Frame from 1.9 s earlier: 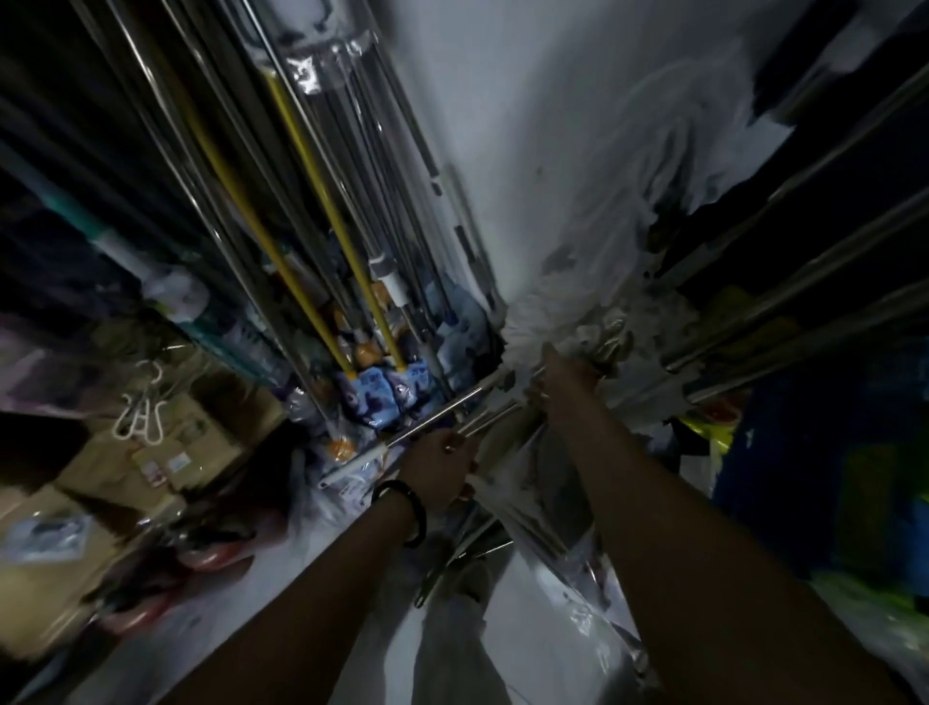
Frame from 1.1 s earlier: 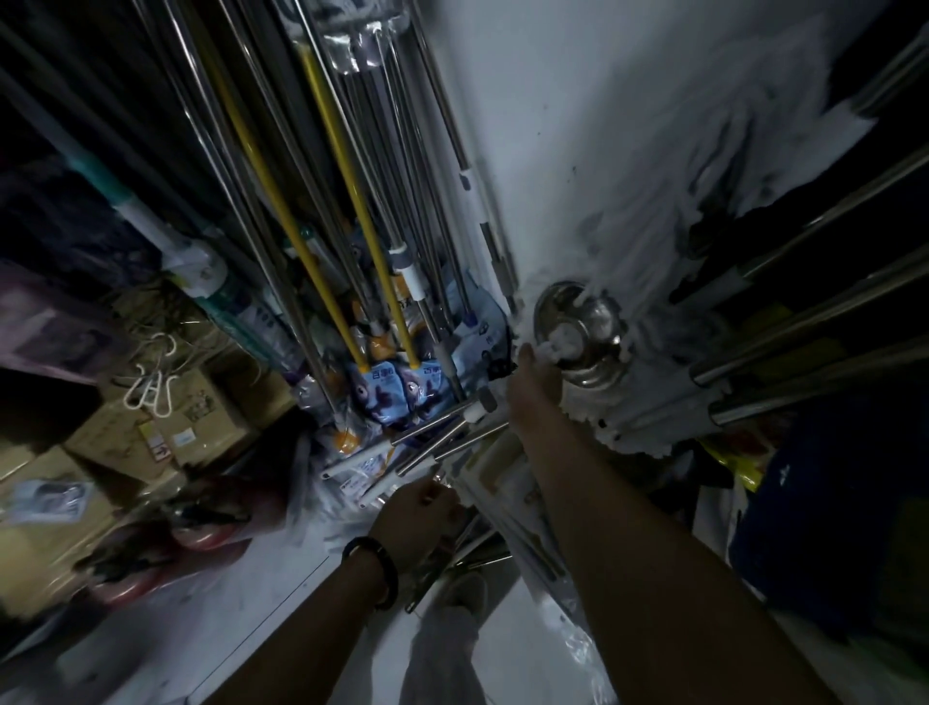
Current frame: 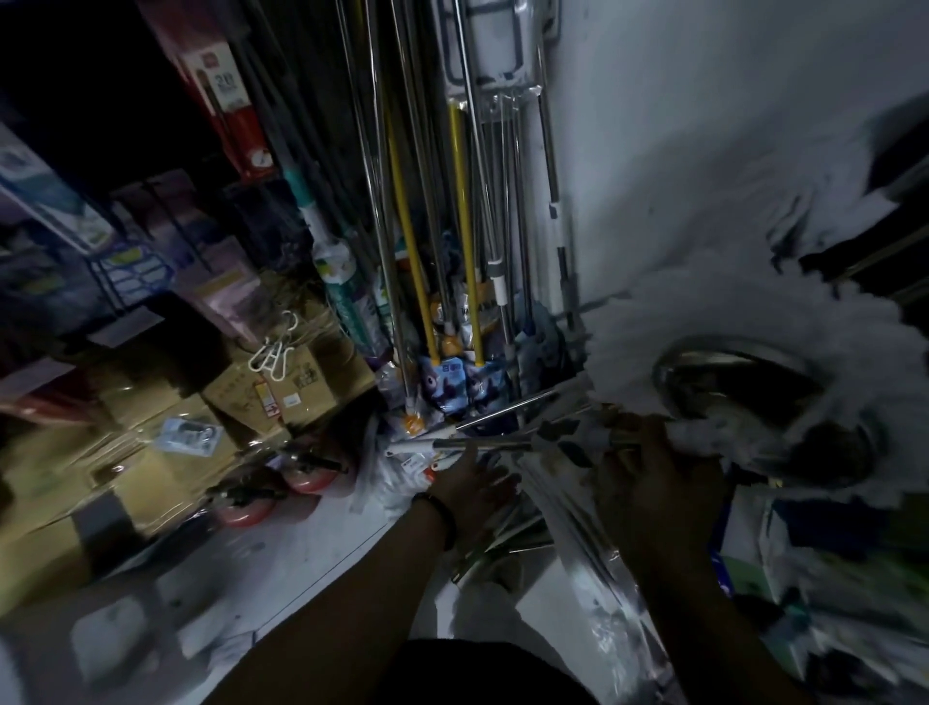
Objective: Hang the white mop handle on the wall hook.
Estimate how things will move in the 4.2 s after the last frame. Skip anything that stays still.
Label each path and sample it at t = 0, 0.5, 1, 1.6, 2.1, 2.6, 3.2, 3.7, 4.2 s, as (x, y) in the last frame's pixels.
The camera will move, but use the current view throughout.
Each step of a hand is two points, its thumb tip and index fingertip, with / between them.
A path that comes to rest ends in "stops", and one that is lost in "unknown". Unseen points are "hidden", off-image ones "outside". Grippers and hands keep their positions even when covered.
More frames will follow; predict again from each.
white-handled spin mop with steel disc: (581, 436) (602, 477) (593, 437) (568, 322) (838, 135) hidden hidden hidden hidden
left hand: (477, 441)/(502, 462) (515, 437)/(532, 447) (573, 413)/(592, 427) (535, 170)/(549, 190) outside unknown
right hand: (636, 421)/(643, 418) (708, 515)/(665, 499) (609, 459)/(615, 433) (603, 451)/(602, 438) (698, 337)/(708, 309) unknown

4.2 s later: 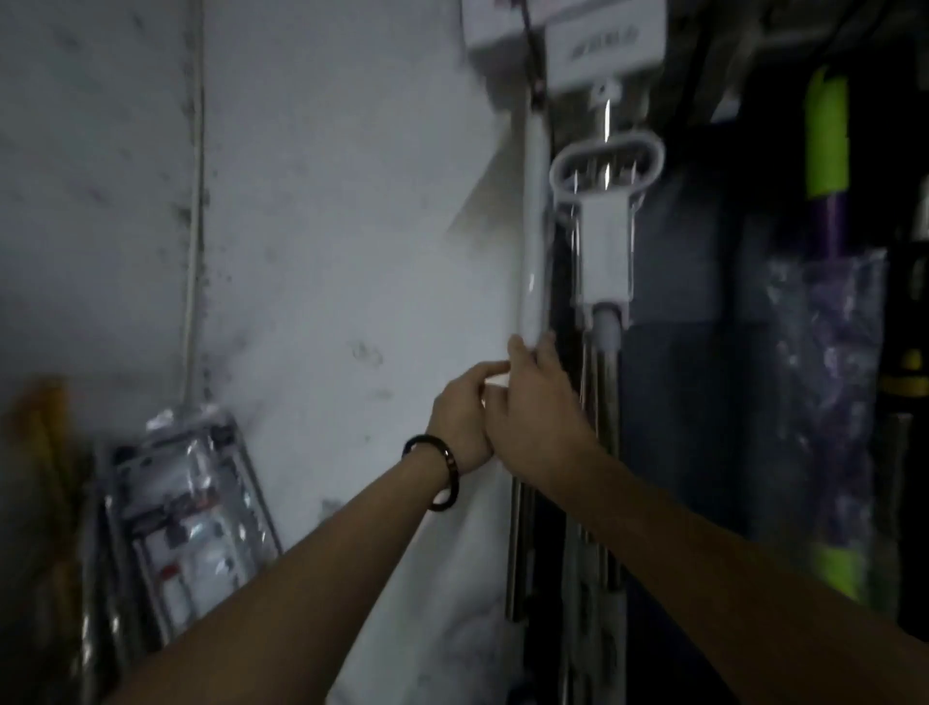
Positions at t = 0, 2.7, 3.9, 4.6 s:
left hand: (510, 405)/(512, 380) outside outside outside
right hand: (500, 383)/(519, 329) outside outside outside

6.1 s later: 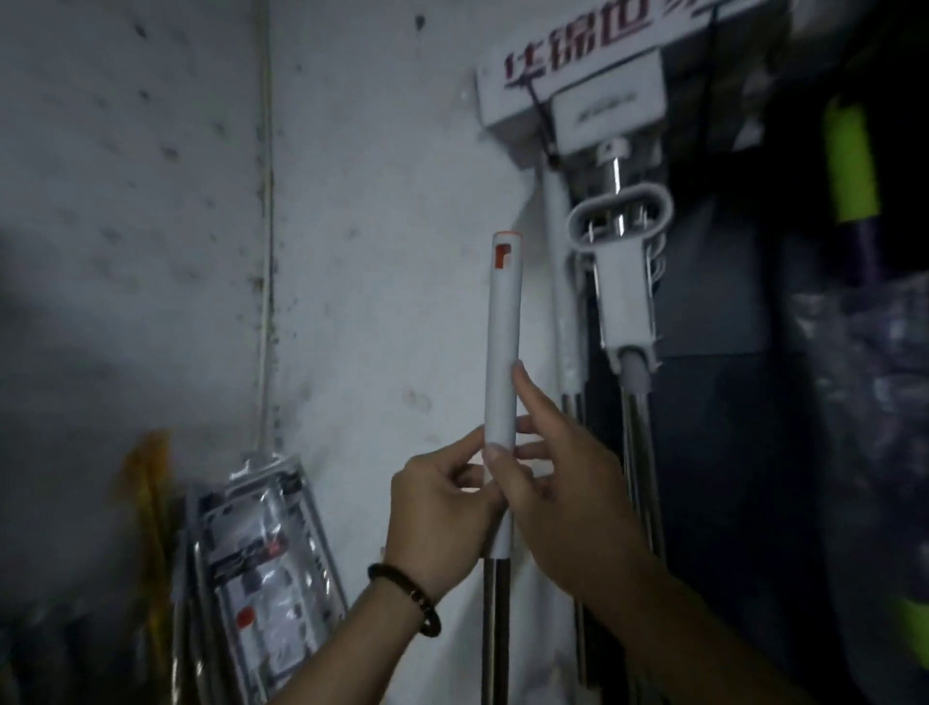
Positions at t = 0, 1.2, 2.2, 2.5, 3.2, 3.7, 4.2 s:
white-handled spin mop with steel disc: (499, 509) (536, 412) hidden hidden hidden hidden hidden
left hand: (510, 471)/(521, 430) (528, 396)/(550, 360) outside outside outside outside unknown
right hand: (494, 447)/(519, 362) (515, 375)/(515, 337) outside outside outside outside outside

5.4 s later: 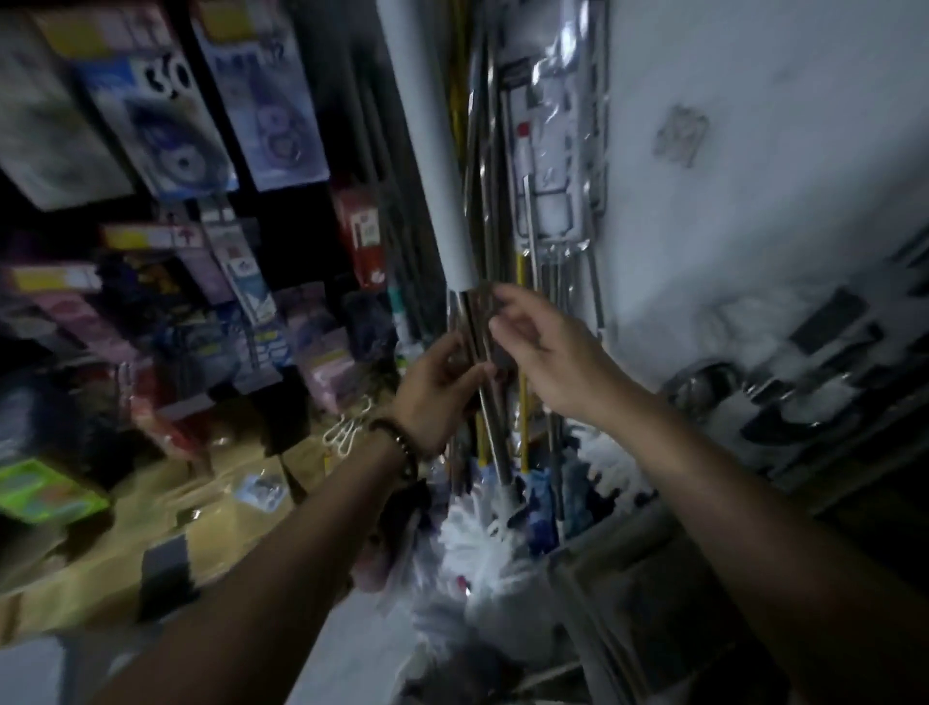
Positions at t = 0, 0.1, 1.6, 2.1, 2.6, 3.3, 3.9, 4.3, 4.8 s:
white-handled spin mop: (472, 327) (498, 276) hidden hidden hidden hidden hidden hidden hidden
left hand: (492, 364)/(487, 347) (514, 342)/(498, 329) unknown
right hand: (494, 318)/(491, 284) (523, 254)/(519, 216) unknown

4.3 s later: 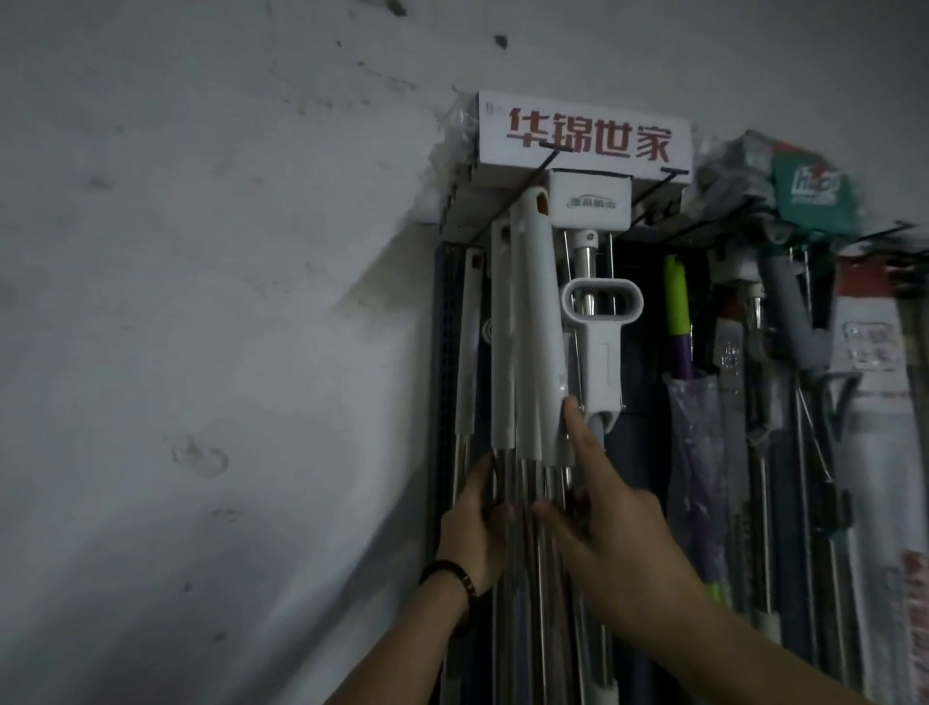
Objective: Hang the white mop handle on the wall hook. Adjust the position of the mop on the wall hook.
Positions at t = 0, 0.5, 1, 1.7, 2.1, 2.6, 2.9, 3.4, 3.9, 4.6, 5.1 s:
white-handled spin mop with steel disc: (504, 458) (483, 450) stops
white-handled spin mop with steel disc: (531, 465) (531, 465) (525, 476) (498, 458) stops
white-handled spin mop: (555, 465) (561, 465) (547, 478) (547, 473) (533, 466) (509, 468) (513, 465) (521, 453) stops
white sponge mop with red-lettered box: (601, 366) (601, 366) (601, 366) (601, 366) (601, 366) (601, 366) (601, 366) (601, 366) (580, 370) (549, 375) (558, 372)
left hand: (523, 492)/(505, 465) (484, 493)/(479, 458) (525, 496)/(547, 483) (512, 500)/(491, 470) (566, 608)/(563, 584) (530, 585)/(540, 561) (549, 594)/(524, 553) (539, 357)/(535, 301) (557, 210)/(552, 154) (538, 261)/(535, 190) (570, 242)/(530, 186)
right hand: (537, 503)/(579, 394) (543, 506)/(581, 389) (536, 544)/(565, 408) (538, 535)/(566, 409) (543, 527)/(553, 405) (509, 510)/(530, 399) (516, 499)/(528, 400) (589, 281)/(589, 227) (608, 215)/(614, 139) (579, 239)/(578, 170) (630, 197)/(635, 159)

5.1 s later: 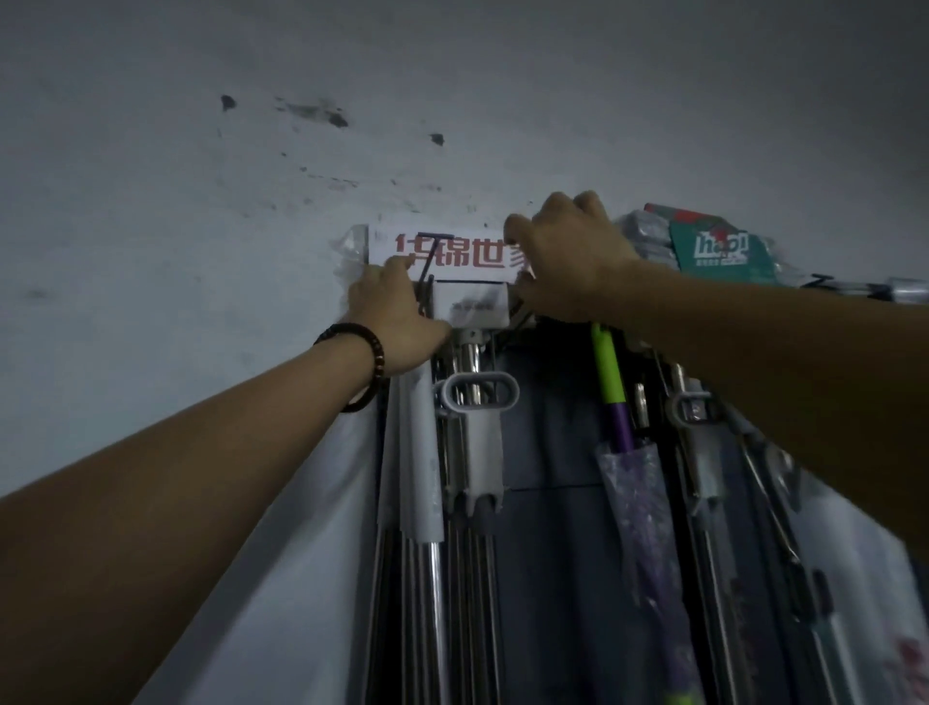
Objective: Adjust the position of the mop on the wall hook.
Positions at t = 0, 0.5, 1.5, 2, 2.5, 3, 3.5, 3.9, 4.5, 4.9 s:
purple and green mop in plastic wrap: (642, 516) (642, 516) (630, 549) (595, 530) (591, 527) (615, 530) (609, 519) stops
gray sponge mop with green label: (750, 418) (750, 418) (750, 418) (750, 418) (750, 418) (750, 418) (750, 418) (744, 417) (699, 418) (682, 422)
left hand: (459, 321)/(422, 269) (595, 534)/(561, 492) (662, 613)/(655, 583) (630, 588)/(622, 558) (630, 589)/(622, 568) (655, 574)/(616, 538) (751, 381)/(737, 312) (704, 354)/(737, 261) (654, 355)/(695, 277) (643, 362)/(672, 291)
right hand: (514, 274)/(517, 237) (647, 428)/(649, 419) (630, 516)/(651, 449) (604, 505)/(607, 448) (610, 500)/(601, 448) (687, 474)/(669, 459) (785, 336)/(769, 292) (752, 325)/(746, 255) (717, 335)/(714, 274) (714, 344)/(696, 294)

